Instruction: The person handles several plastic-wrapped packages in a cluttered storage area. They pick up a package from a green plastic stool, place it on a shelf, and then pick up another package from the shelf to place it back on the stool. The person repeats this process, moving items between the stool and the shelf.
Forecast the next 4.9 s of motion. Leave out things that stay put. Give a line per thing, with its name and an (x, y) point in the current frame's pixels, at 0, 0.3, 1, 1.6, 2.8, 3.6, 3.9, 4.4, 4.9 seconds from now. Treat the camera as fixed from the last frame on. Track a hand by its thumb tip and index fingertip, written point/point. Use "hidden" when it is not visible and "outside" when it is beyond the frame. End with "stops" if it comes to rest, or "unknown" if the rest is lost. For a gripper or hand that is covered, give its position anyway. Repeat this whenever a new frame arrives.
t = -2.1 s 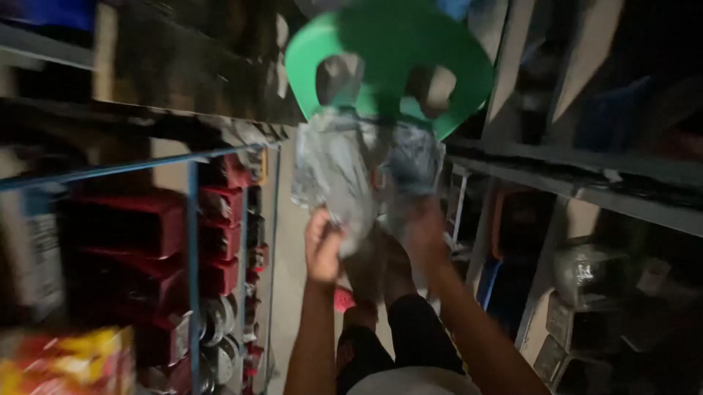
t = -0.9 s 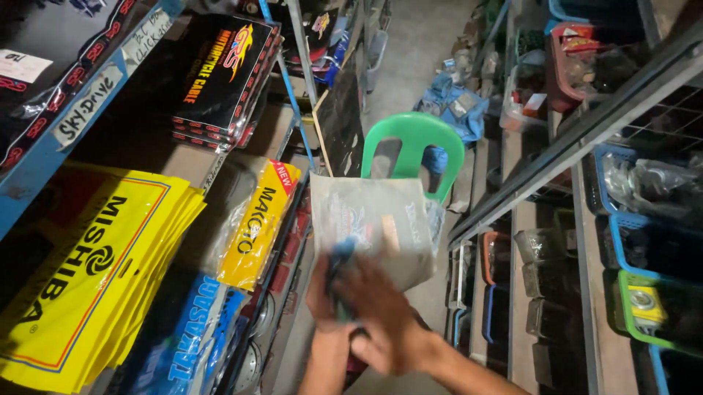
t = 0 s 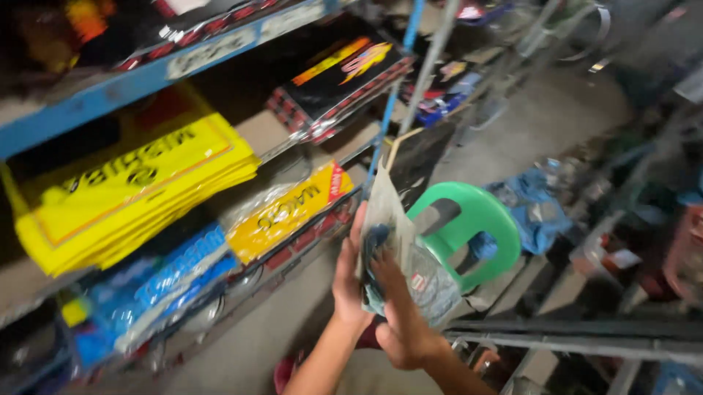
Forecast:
translucent white Yamaha cable package: (387, 236) (381, 226) (329, 270) (401, 324) (430, 314) (346, 278) (362, 290) (452, 293) (479, 312)
blue cleaning cloth: (376, 258) (382, 231) (269, 283) (380, 283) (448, 281) (341, 309) (379, 307) (517, 285) (478, 280)
left hand: (348, 243)/(370, 210) (342, 258)/(367, 216) (272, 318)/(280, 272) (341, 301)/(376, 302) (420, 304)/(432, 294) (317, 317)/(316, 323) (329, 345)/(348, 304) (393, 338)/(432, 278) (462, 290)/(463, 277)
right hand: (379, 326)/(375, 269) (378, 292)/(377, 243) (228, 346)/(258, 282) (357, 339)/(377, 282) (462, 269)/(458, 267) (321, 353)/(336, 307) (354, 351)/(376, 306) (527, 286)/(511, 285) (478, 275)/(489, 287)

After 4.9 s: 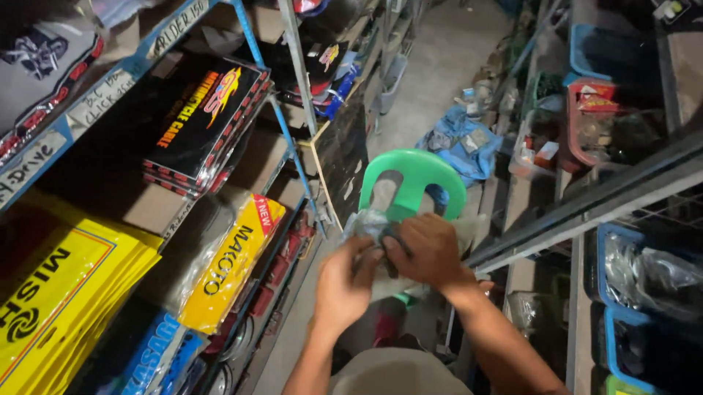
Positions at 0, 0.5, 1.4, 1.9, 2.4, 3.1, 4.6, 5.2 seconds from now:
translucent white Yamaha cable package: (401, 269) (326, 296) (317, 321) (378, 302) (381, 304) (326, 337) (368, 245) (351, 258)
blue cleaning cloth: (390, 241) (336, 262) (374, 308) (464, 231) (451, 219) (396, 262) (446, 203) (375, 256)
left hand: (376, 259)/(372, 246) (286, 285)/(291, 274) (267, 326)/(258, 288) (359, 273)/(360, 276) (356, 280)/(362, 283) (304, 308)/(302, 314) (311, 234)/(318, 239) (339, 264)/(344, 256)
right hand: (387, 237)/(402, 242) (342, 253)/(353, 261) (383, 296)/(382, 309) (501, 221)/(475, 228) (472, 198)/(460, 221) (418, 253)/(411, 268) (459, 199)/(428, 185) (373, 267)/(381, 267)

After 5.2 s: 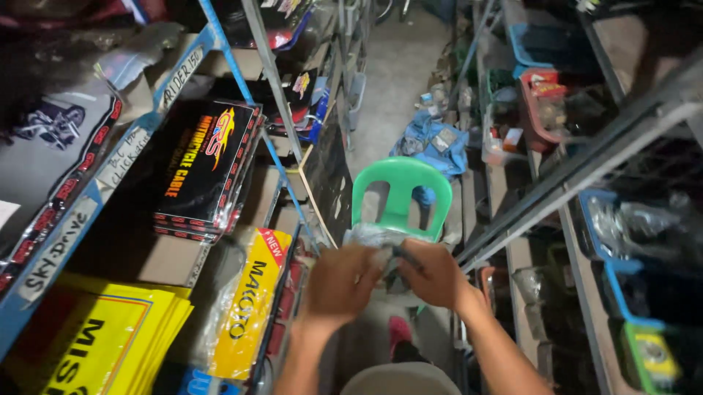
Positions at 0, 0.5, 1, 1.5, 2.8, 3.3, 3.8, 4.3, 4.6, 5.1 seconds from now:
translucent white Yamaha cable package: (382, 261) (388, 333) (397, 302) (388, 230) (388, 281) (399, 290) (354, 306) outside outside outside
blue cleaning cloth: (402, 256) (423, 323) (432, 274) (499, 183) (433, 284) (446, 271) (418, 250) (342, 342) outside outside
left hand: (376, 268)/(378, 260) (361, 298)/(368, 302) (361, 279)/(364, 282) (319, 234)/(327, 234) (364, 343)/(370, 326) (349, 346)/(317, 320) (338, 390)/(331, 368) outside outside outside
right hand: (403, 266)/(410, 264) (417, 321)/(420, 311) (436, 275)/(442, 287) (510, 172)/(511, 192) (465, 258)/(432, 253) (437, 278)/(426, 267) (421, 275)/(400, 257) (363, 373)/(321, 359) outside outside

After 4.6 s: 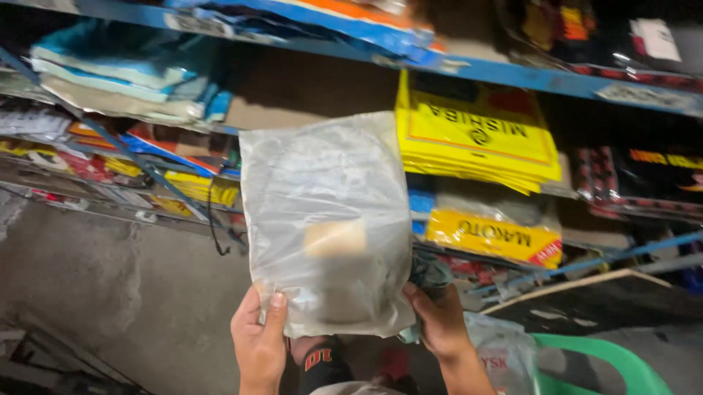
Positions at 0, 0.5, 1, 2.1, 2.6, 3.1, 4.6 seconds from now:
translucent white Yamaha cable package: (327, 228) (194, 126) (148, 88) (199, 80) (201, 75) (238, 98) (238, 98)
blue cleaning cloth: (431, 274) (318, 218) (238, 212) (255, 181) (252, 170) (356, 238) (547, 362)
clear YSK cable package with red lettering: (497, 353) (497, 353) (497, 353) (497, 353) (497, 353) (497, 353) (534, 349)
left hand: (281, 299)/(284, 278) (168, 189)/(170, 156) (190, 209)/(199, 186) (234, 189)/(240, 139) (236, 178)/(247, 133) (333, 241)/(348, 197) (498, 315)/(497, 301)
right hand: (410, 292)/(403, 274) (319, 213)/(323, 202) (245, 219)/(246, 196) (254, 197)/(268, 145) (252, 186)/(268, 134) (347, 257)/(376, 217) (541, 358)/(541, 364)

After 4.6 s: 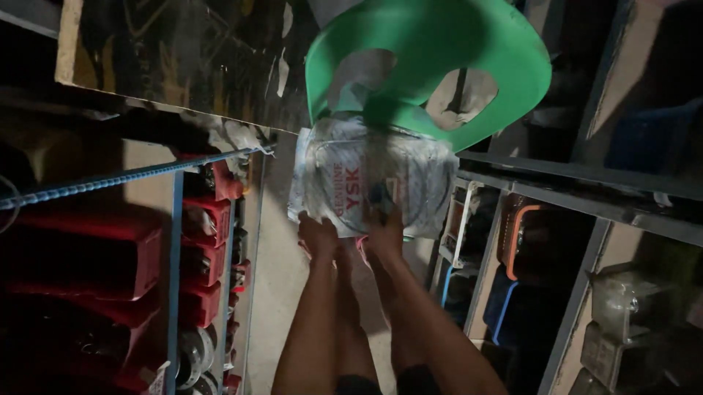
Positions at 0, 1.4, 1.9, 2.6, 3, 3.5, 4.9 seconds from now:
blue cleaning cloth: (380, 197) outside hidden hidden hidden hidden hidden
clear YSK cable package with red lettering: (365, 184) (228, 311) outside hidden outside outside hidden
left hand: (322, 218)/(305, 212) outside/(239, 333) outside unknown
right hand: (374, 209)/(382, 203) outside unknown

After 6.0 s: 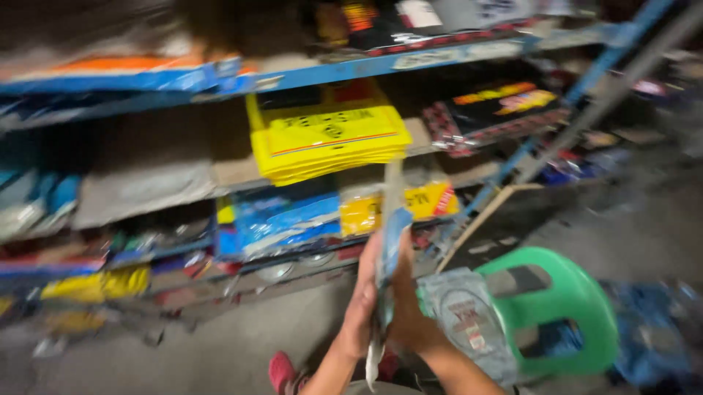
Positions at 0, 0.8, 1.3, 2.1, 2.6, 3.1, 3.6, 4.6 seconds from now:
blue cleaning cloth: (393, 250) (213, 249) (327, 251) (492, 236) (530, 254) (477, 269) (469, 290) (508, 226)
clear YSK cable package with red lettering: (386, 269) (257, 265) (299, 242) (495, 240) (525, 256) (462, 265) (453, 286) (490, 259)
left hand: (370, 288)/(387, 235) (193, 262)/(225, 253) (264, 270)/(307, 220) (486, 260)/(503, 220) (520, 267)/(545, 230) (462, 258)/(494, 235) (458, 273)/(509, 251) (479, 254)/(491, 220)
right hand: (370, 291)/(400, 239) (217, 294)/(202, 251) (312, 264)/(334, 233) (469, 260)/(484, 240) (504, 267)/(535, 240) (452, 274)/(496, 265) (444, 291)/(481, 279) (484, 282)/(511, 217)

